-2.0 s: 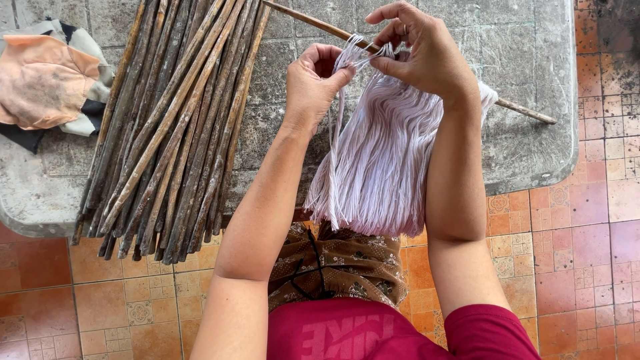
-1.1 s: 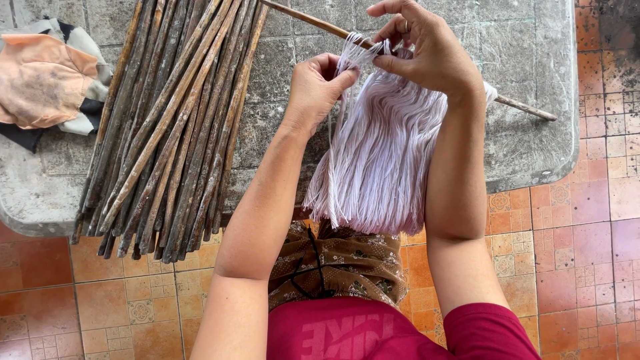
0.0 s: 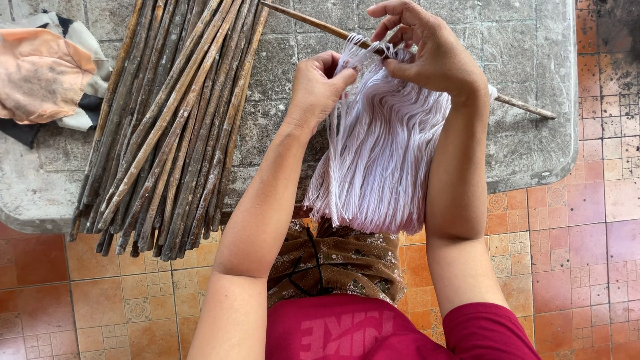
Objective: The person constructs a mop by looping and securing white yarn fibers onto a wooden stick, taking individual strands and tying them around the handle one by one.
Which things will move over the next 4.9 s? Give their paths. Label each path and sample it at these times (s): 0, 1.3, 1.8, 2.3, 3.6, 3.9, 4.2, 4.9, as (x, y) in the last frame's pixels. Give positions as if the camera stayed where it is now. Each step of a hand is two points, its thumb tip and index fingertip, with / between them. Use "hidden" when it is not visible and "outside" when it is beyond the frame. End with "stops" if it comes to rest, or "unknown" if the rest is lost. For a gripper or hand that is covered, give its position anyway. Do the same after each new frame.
left hand: (357, 73)/(353, 73) (350, 58)/(350, 54) (326, 25)/(346, 19) (362, 61)/(357, 42) (342, 68)/(336, 68) (339, 67)/(329, 66) (346, 71)/(340, 55) (349, 66)/(344, 60)
right hand: (388, 65)/(369, 17) (394, 68)/(376, 31) (390, 70)/(374, 46) (379, 61)/(371, 31) (351, 55)/(356, 10) stops

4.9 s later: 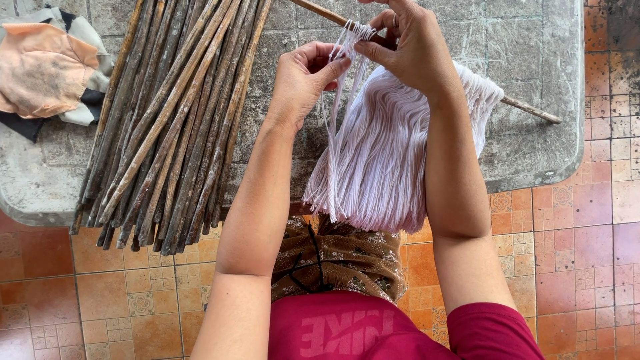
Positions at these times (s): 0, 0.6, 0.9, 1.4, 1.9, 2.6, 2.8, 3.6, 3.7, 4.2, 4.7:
left hand: (350, 60)/(345, 54) (354, 61)/(348, 61) (351, 62)/(338, 64) (352, 51)/(338, 47) (351, 56)/(346, 67) (349, 54)/(343, 67) (349, 55)/(343, 61) (351, 62)/(347, 59) (357, 62)/(353, 60) (360, 66)/(352, 74) (367, 64)/(378, 59)
right hand: (354, 49)/(359, 4) (354, 48)/(372, 28) (355, 49)/(373, 27) (356, 51)/(374, 30) (358, 50)/(375, 35) (357, 53)/(374, 26) (356, 51)/(373, 35) (366, 55)/(378, 36) (367, 54)/(378, 36) (366, 52)/(375, 37) (386, 9)/(373, 32)

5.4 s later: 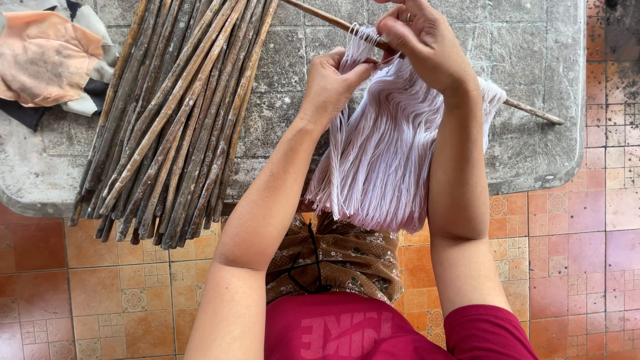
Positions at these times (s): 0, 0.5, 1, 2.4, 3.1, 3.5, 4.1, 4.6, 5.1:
wooden stick carrying yarn: (417, 60) (427, 64) (431, 56) (424, 55) (427, 57) (427, 57) (428, 59) stops
left hand: (377, 65)/(368, 69) (345, 48)/(351, 41) (340, 204)/(327, 220) (352, 59)/(347, 57) (350, 54)/(343, 54) (359, 60)/(353, 54) (342, 56)/(336, 50) (353, 56)/(348, 58) (350, 55)/(351, 52)
right hand: (382, 28)/(377, 19) (396, 64)/(375, 23) (391, 40)/(348, 1) (357, 45)/(363, 3) (357, 47)/(366, 5) (355, 46)/(368, 4) (359, 48)/(373, 12) (359, 49)/(376, 16) (358, 48)/(381, 27)

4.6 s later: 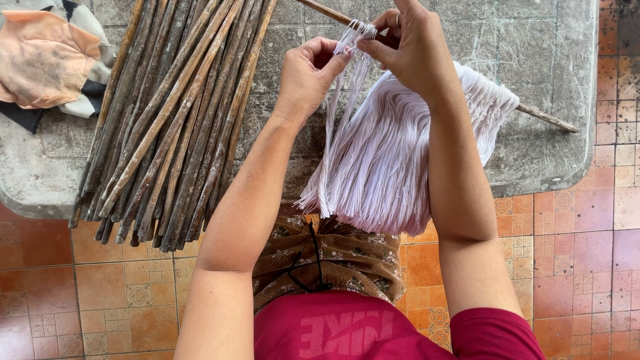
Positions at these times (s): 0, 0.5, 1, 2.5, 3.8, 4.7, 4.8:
small white yarn bunch: (336, 114) (336, 114) (335, 114) (323, 101) (327, 105) stops
thin dark wooden stick: hidden hidden hidden hidden (120, 49) (114, 73) (118, 73)
left hand: (351, 54)/(347, 57) (348, 53)/(350, 51) (349, 53)/(344, 56) (323, 109)/(332, 95) (130, 61)/(121, 56) (164, 69)/(165, 59) (173, 69)/(174, 60)
right hand: (358, 47)/(375, 13) (357, 46)/(380, 25) (362, 48)/(383, 24) (374, 49)/(355, 3) (377, 49)/(376, 33) (376, 46)/(362, 21) (378, 45)/(362, 21)

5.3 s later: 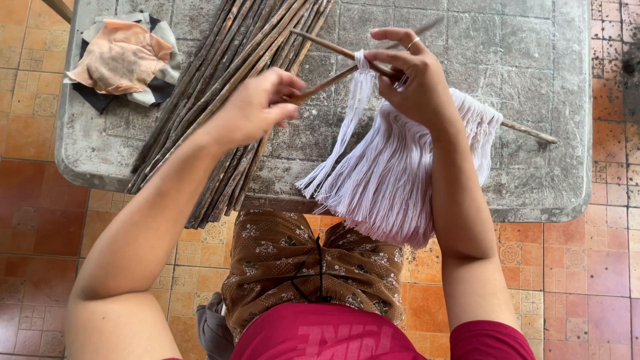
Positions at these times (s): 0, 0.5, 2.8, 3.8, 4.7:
wooden stick carrying yarn: (422, 87) (437, 98) (416, 109) (428, 106) (413, 87)
small white yarn bunch: (346, 125) (277, 63) (540, 71) (512, 72) (512, 72)
thin dark wooden stick: (295, 99) (242, 15) hidden (527, 18) (527, 18)
left hand: (292, 104)/(301, 93) (250, 27)/(251, 4) outside (393, 43)/(403, 36) (382, 81)/(378, 76)
right hand: (379, 77)/(365, 61) (370, 85)/(364, 55) (370, 100)/(373, 99) (375, 89)/(371, 80) (394, 88)/(393, 85)

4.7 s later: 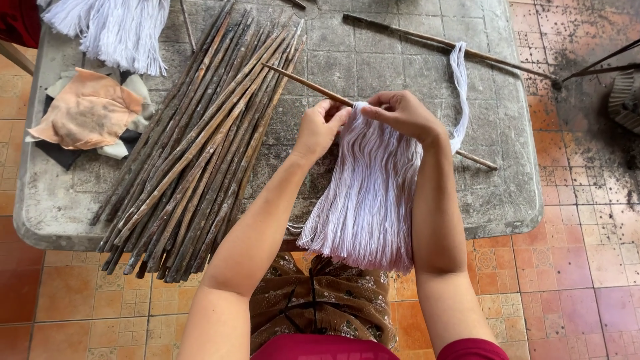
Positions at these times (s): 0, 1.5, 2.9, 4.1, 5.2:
wooden stick carrying yarn: (380, 115) (388, 117) (390, 117) (393, 118) (395, 119)
left hand: (352, 111)/(348, 106) (350, 118)/(351, 116) (301, 233)/(314, 216) (337, 102)/(339, 101) (321, 165)/(332, 167)
right hand: (363, 117)/(363, 114) (367, 121)/(361, 105) (358, 114)/(341, 92) (360, 114)/(350, 97) (341, 112)/(344, 107)

